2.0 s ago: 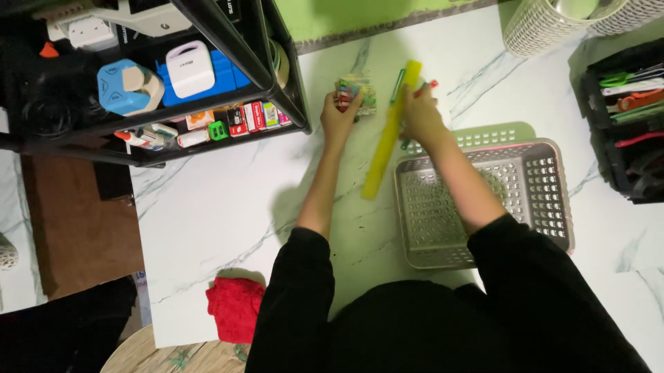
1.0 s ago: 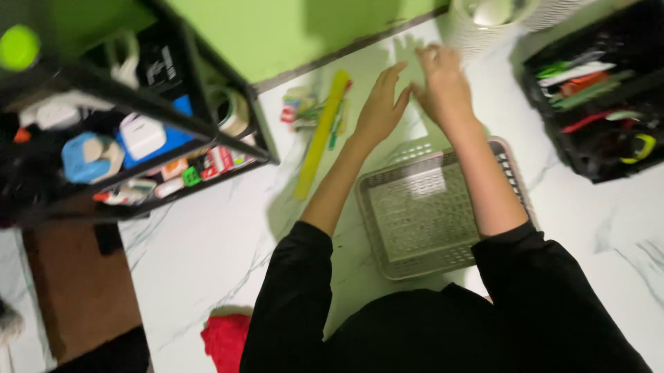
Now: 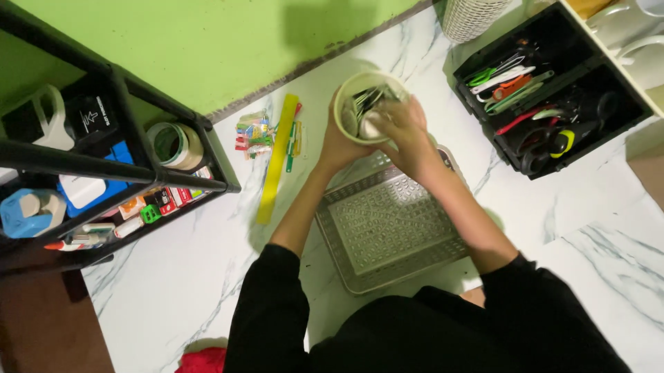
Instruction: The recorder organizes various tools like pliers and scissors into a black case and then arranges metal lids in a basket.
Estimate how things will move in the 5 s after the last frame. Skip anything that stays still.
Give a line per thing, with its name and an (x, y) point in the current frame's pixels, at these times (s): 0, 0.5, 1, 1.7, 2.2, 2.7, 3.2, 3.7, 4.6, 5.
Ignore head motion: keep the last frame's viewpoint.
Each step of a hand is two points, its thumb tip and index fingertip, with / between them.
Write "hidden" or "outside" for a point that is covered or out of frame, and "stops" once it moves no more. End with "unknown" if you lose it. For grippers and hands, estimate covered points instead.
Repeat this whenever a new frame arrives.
cream perforated plastic cup: (370, 109) (362, 137) (335, 180) (352, 185) (355, 177) (365, 182) (350, 161) (339, 108) (337, 123) (337, 123)
left hand: (383, 147)/(341, 89) (370, 181)/(328, 121) (342, 214)/(346, 188) (358, 216)/(385, 208) (358, 210)/(392, 206) (365, 214)/(398, 216) (347, 202)/(331, 157) (350, 146)/(298, 111) (341, 221)/(321, 195) (345, 221)/(341, 200)
right hand: (378, 147)/(371, 124) (365, 193)/(396, 106) (356, 239)/(377, 166) (366, 247)/(397, 183) (376, 253)/(389, 190) (385, 231)/(388, 201) (389, 215)/(378, 205) (360, 227)/(352, 213) (371, 233)/(380, 222) (378, 251)/(387, 225)

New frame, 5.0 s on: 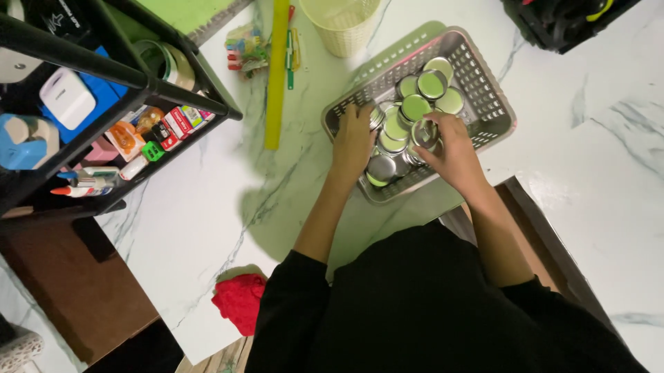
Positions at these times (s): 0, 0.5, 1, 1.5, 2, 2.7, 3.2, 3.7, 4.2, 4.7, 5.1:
stack of plain metal lids: hidden hidden (439, 107) (445, 109) (451, 97) (408, 135) (391, 153) (376, 165) (354, 178) (343, 171) (313, 171)
left hand: (373, 131)/(368, 106) (371, 120)/(363, 106) (403, 127)/(401, 119) (405, 121)/(404, 106) (396, 128)/(388, 114) (387, 121)/(403, 105) (375, 143)/(400, 134) (375, 154)/(377, 135) (342, 172)/(346, 152) (348, 177)/(344, 154) (327, 179)/(305, 152)
right hand: (417, 151)/(428, 118) (428, 133)/(434, 101) (439, 107)/(428, 95) (447, 99)/(432, 97) (459, 95)/(445, 78) (425, 158)/(402, 110) (401, 179)/(386, 136) (383, 184)/(367, 148) (359, 190)/(335, 159) (354, 187)/(329, 158) (373, 151)/(362, 123)

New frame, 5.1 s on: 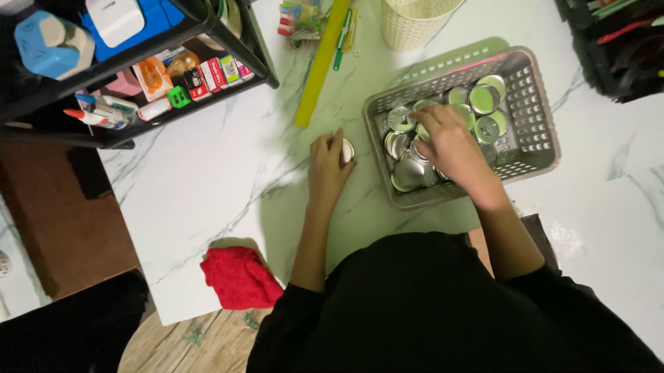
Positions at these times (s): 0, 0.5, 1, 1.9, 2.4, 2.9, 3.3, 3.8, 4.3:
stack of slotted metal lids: hidden hidden (403, 125) (409, 138) (408, 122) (406, 123) (415, 131) (426, 125) (409, 117)
left hand: (355, 162)/(341, 130) (364, 158)/(343, 128) (395, 139)/(386, 114) (401, 132)/(389, 132) (391, 130)/(394, 124) (393, 127)/(396, 124) (407, 139)/(406, 123) (414, 130)/(416, 120) (396, 123)/(399, 124)
right hand: (415, 145)/(414, 114) (400, 129)/(402, 123) (417, 124)/(416, 125) (433, 130)/(419, 121) (429, 131)/(430, 116) (427, 135)/(427, 129) (432, 128)/(432, 118) (446, 127)/(444, 111) (463, 109)/(462, 108)

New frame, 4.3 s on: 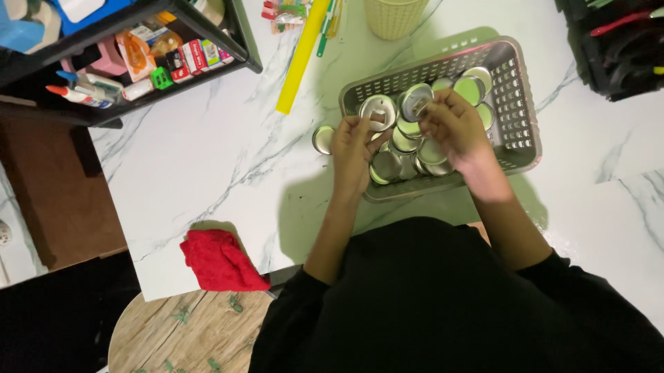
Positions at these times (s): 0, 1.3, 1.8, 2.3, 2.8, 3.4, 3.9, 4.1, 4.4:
stack of slotted metal lids: (378, 113) (401, 124) (398, 128) (389, 122) (372, 111) (391, 112) (396, 121) (398, 122) (407, 124)
left hand: (365, 119)/(368, 120) (395, 135)/(391, 120) (395, 137)/(391, 122) (382, 125)/(381, 113) (367, 116)/(366, 109) (377, 118)/(384, 108) (386, 122)/(388, 116) (389, 122)/(391, 116) (396, 124)/(398, 116)
right hand: (432, 107)/(432, 105) (418, 124)/(414, 116) (414, 128)/(411, 127) (439, 103)/(437, 91) (411, 92)/(412, 90) (395, 97)/(398, 91) (414, 105)/(415, 97) (445, 115)/(455, 96) (452, 139)/(472, 100)

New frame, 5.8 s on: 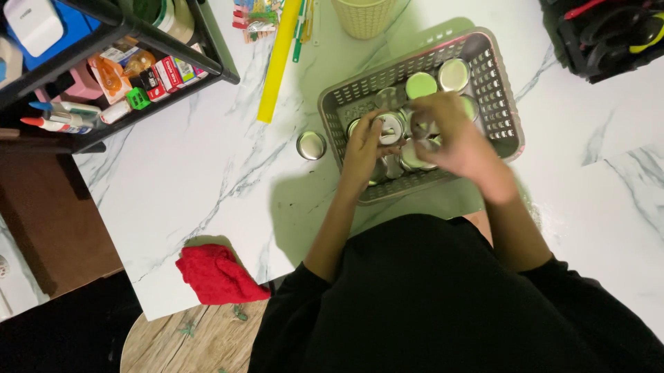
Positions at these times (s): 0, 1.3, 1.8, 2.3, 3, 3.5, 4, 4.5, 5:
stack of slotted metal lids: (388, 128) (348, 117) (313, 116) (292, 114) (297, 110) (298, 113) (304, 110) stops
left hand: (380, 123)/(388, 112) (350, 129)/(338, 98) (327, 139)/(302, 98) (307, 125)/(287, 94) (311, 120)/(290, 92) (312, 123)/(291, 91) (337, 111)/(334, 94) (383, 140)/(381, 117) (400, 147)/(387, 111)
right hand: (417, 142)/(414, 101) (360, 120)/(358, 105) (317, 119)/(314, 104) (323, 107)/(317, 95) (333, 120)/(325, 103) (337, 123)/(315, 97) (385, 108)/(379, 93) (404, 105)/(402, 92) (401, 146)/(395, 112)

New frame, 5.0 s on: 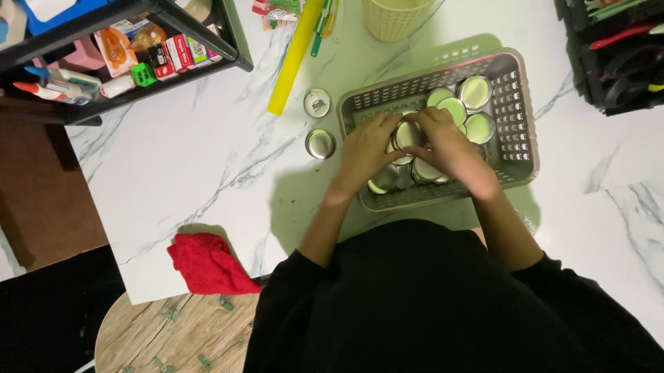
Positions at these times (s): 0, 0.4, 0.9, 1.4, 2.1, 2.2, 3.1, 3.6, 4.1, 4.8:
slotted metal lid: hidden hidden (410, 135) (408, 135) (394, 133) (393, 132) (406, 144) (353, 128) (308, 111) (314, 108)
small stack of plain metal lids: (409, 135) (427, 135) (434, 128) (418, 137) (418, 129) (428, 122) (416, 145) (405, 136) (393, 143) (395, 146)
left hand: (408, 153)/(400, 115) (403, 152)/(403, 121) (406, 144)/(399, 143) (408, 148)/(402, 142) (383, 129)/(398, 117) (381, 127)/(396, 118) (418, 168)/(417, 124) (352, 125)/(361, 112) (304, 108)/(294, 97) (311, 108)/(302, 95)
right hand: (408, 152)/(407, 117) (415, 148)/(419, 127) (429, 127)/(424, 113) (422, 129)/(413, 115) (417, 146)/(410, 116) (436, 125)/(418, 114) (429, 124)/(409, 115) (421, 122)/(397, 115) (397, 130)/(381, 126) (399, 133)/(382, 130)

